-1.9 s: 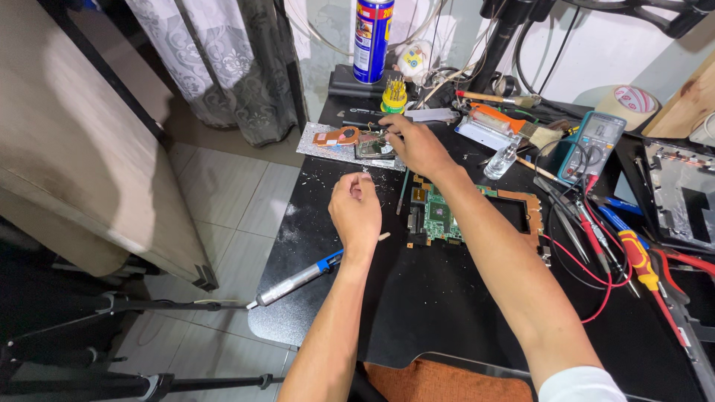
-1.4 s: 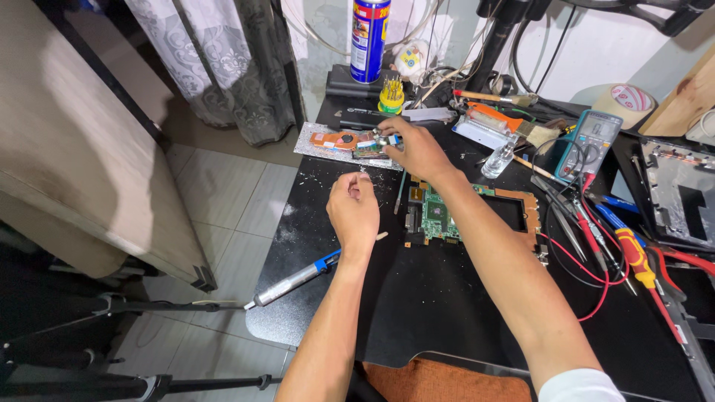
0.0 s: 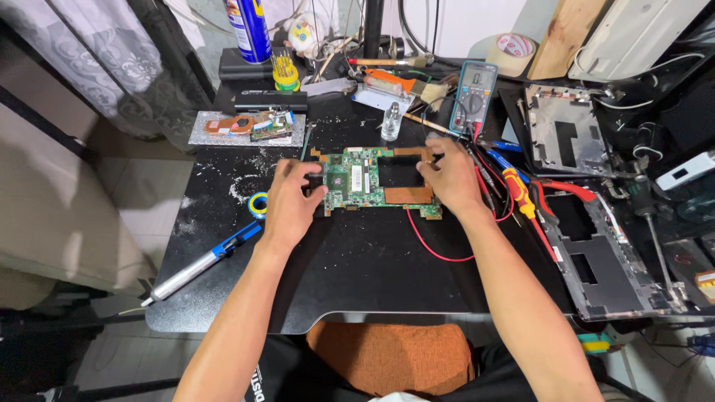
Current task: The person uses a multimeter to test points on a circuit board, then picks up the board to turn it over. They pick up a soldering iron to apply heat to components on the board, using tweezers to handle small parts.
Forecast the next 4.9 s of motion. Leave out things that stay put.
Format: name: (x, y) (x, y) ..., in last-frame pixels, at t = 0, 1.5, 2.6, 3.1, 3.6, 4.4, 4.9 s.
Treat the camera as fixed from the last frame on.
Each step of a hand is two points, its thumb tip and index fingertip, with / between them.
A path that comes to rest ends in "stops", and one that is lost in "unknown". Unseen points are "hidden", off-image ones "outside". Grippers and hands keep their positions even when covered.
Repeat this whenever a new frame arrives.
green laptop motherboard: (374, 181) (381, 154) (367, 171) (368, 174) (404, 109) (383, 107) (400, 121)
left hand: (325, 190)/(318, 169) (326, 168)/(312, 141) (296, 152)/(299, 144) (295, 146)/(330, 148) (350, 141)/(391, 123) (344, 129)/(378, 144) (373, 150)/(387, 150)
right hand: (419, 167)/(430, 143) (453, 140)/(469, 111) (428, 142)/(437, 127) (416, 160)/(420, 135) (438, 135)/(435, 131) (427, 140)/(422, 136) (443, 141)/(431, 130)

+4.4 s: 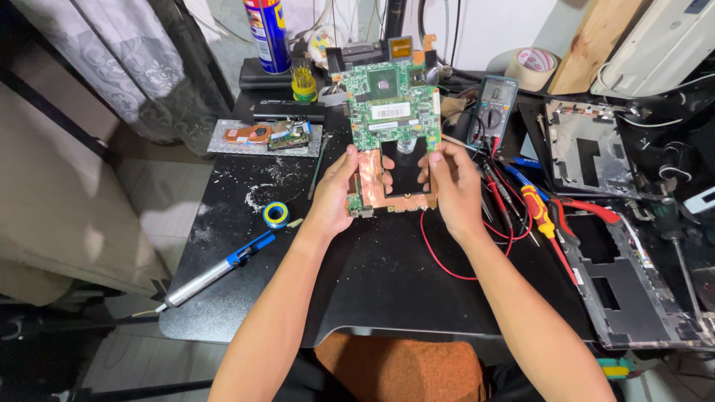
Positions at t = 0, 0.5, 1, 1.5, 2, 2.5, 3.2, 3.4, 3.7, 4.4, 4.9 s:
green laptop motherboard: (389, 125) (406, 139) (404, 138) (404, 137) (404, 136) (407, 136) (405, 138) (362, 135) (322, 145) (267, 199) (275, 171)
left hand: (350, 147)/(384, 161) (379, 168)/(393, 168) (373, 164)/(390, 166) (372, 163)/(389, 167) (377, 166)/(391, 166) (382, 167)/(394, 168) (378, 171)/(394, 171) (336, 168)/(352, 167) (300, 179)/(314, 182) (251, 233)/(270, 229) (263, 206)/(279, 204)
right hand: (433, 157)/(428, 153) (449, 159)/(437, 147) (459, 160)/(440, 143) (458, 160)/(437, 146) (445, 159)/(436, 153) (448, 155)/(438, 159) (509, 113)/(484, 116) (483, 112)/(464, 121) (444, 123)/(438, 131) (367, 125)/(370, 117) (516, 126)/(497, 114)

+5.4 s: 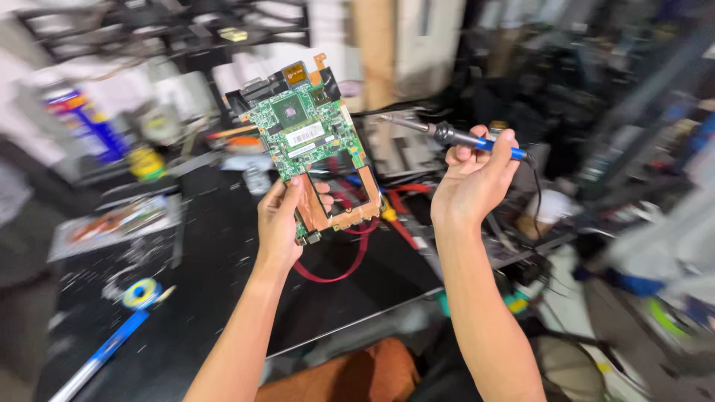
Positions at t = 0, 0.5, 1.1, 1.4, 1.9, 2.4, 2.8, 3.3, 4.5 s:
green laptop motherboard: (307, 147) (321, 125) (331, 115) (326, 109) (320, 110) stops
blue soldering iron: (460, 137) (425, 134) (462, 155) (452, 158) (442, 160) (440, 165) (435, 167) (433, 166) (439, 168)
left hand: (296, 180)/(310, 175) (314, 153)/(330, 152) (321, 150)/(342, 155) (315, 145)/(334, 151) stops
right hand: (512, 135)/(501, 138) (459, 150)/(451, 141) (465, 162)/(471, 151) (448, 167)/(456, 150) (433, 168)/(443, 151) (428, 172)/(438, 155) stops

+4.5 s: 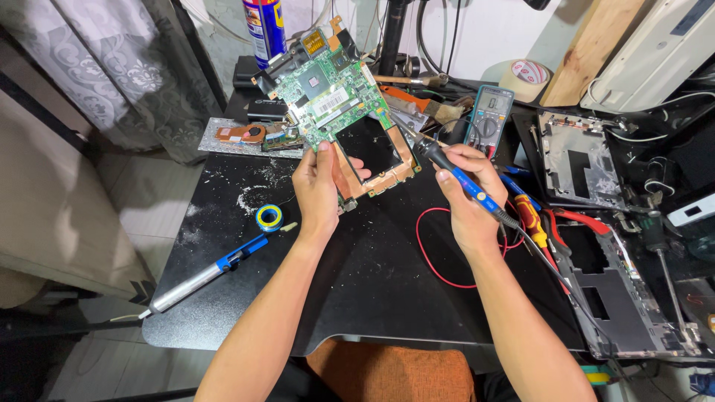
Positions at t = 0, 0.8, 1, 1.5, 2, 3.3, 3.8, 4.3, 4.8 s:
green laptop motherboard: (334, 112) (334, 114) (332, 115) (354, 158) (359, 212) (375, 224) stops
blue soldering iron: (450, 171) (448, 174) (453, 175) (485, 159) (486, 166) (492, 166) (481, 158) (464, 158) (461, 162)
left hand: (323, 143)/(341, 149) (322, 145)/(341, 149) (321, 145)/(341, 150) (339, 174)/(353, 181) (349, 220)/(357, 230) (331, 179)/(314, 180) (340, 189)/(329, 180) (378, 233)/(348, 179) (356, 198)/(337, 174)
right hand: (438, 174)/(448, 161) (436, 176)/(445, 163) (441, 174)/(451, 163) (479, 156)/(484, 146) (480, 156)/(481, 151) (513, 160)/(532, 151) (494, 143)/(524, 122) (469, 150)/(493, 125) (466, 152)/(488, 130)

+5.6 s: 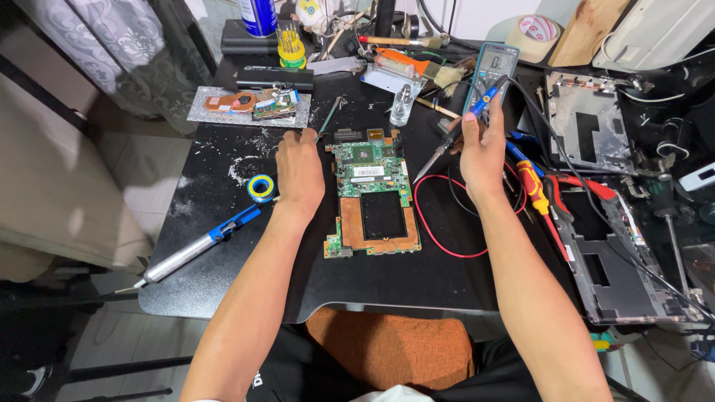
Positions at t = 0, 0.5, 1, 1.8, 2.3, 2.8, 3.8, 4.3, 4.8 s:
blue soldering iron: (464, 124) (464, 125) (463, 127) (465, 119) (462, 125) (450, 132) (445, 135) (469, 127) (485, 125)
blue and yellow solder wire spool: (260, 188) (260, 188) (284, 172) (327, 144) (349, 158) (369, 172) (375, 178) (362, 173) hidden
left hand: (306, 161)/(311, 135) (305, 151)/(307, 139) (296, 173)/(275, 154) (335, 151)/(343, 138) (367, 156)/(375, 152) (380, 179)/(387, 166) (384, 186)/(394, 175) (377, 170)/(381, 165) (371, 174)/(358, 149)
right hand: (470, 115)/(494, 90) (469, 115)/(493, 91) (466, 122)/(496, 94) (463, 123)/(502, 90) (463, 120)/(493, 88) (444, 129)/(476, 98) (439, 130)/(475, 99) (471, 121)/(504, 96) (483, 121)/(511, 102)

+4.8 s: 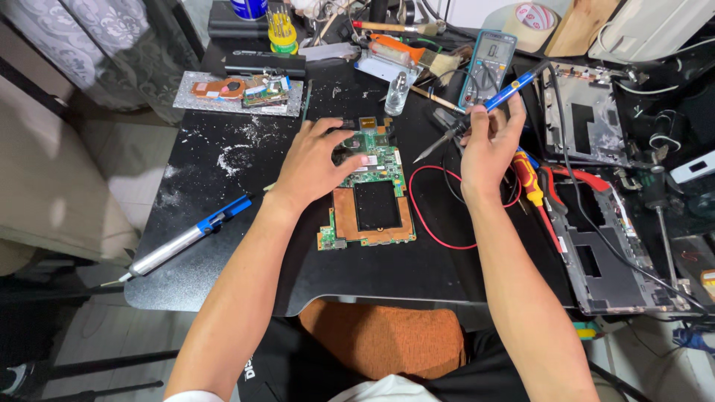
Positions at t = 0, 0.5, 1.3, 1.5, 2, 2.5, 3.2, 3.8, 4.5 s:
green laptop motherboard: (366, 182) (352, 193) (346, 192) (351, 185) (354, 196) stops
blue soldering iron: (480, 113) (478, 112) (473, 113) (469, 114) (441, 130) (445, 124) (447, 106) (410, 106) (413, 112)
blue and yellow solder wire spool: hidden hidden hidden hidden (295, 146) (315, 138) (327, 142) (352, 156) (356, 156)
left hand: (363, 163)/(349, 136) (343, 164)/(296, 136) (312, 141)/(317, 128) (299, 147)/(299, 129) (317, 144)/(310, 136) (332, 129)/(337, 121) (351, 138)/(355, 128) (377, 151)/(374, 150) (378, 152)/(378, 149)
right hand: (478, 108)/(507, 89) (477, 107)/(507, 89) (470, 109)/(499, 91) (466, 111)/(494, 90) (444, 128)/(463, 118) (454, 123)/(474, 115) (457, 108)/(474, 110) (388, 148)/(401, 132) (395, 145)/(402, 123)

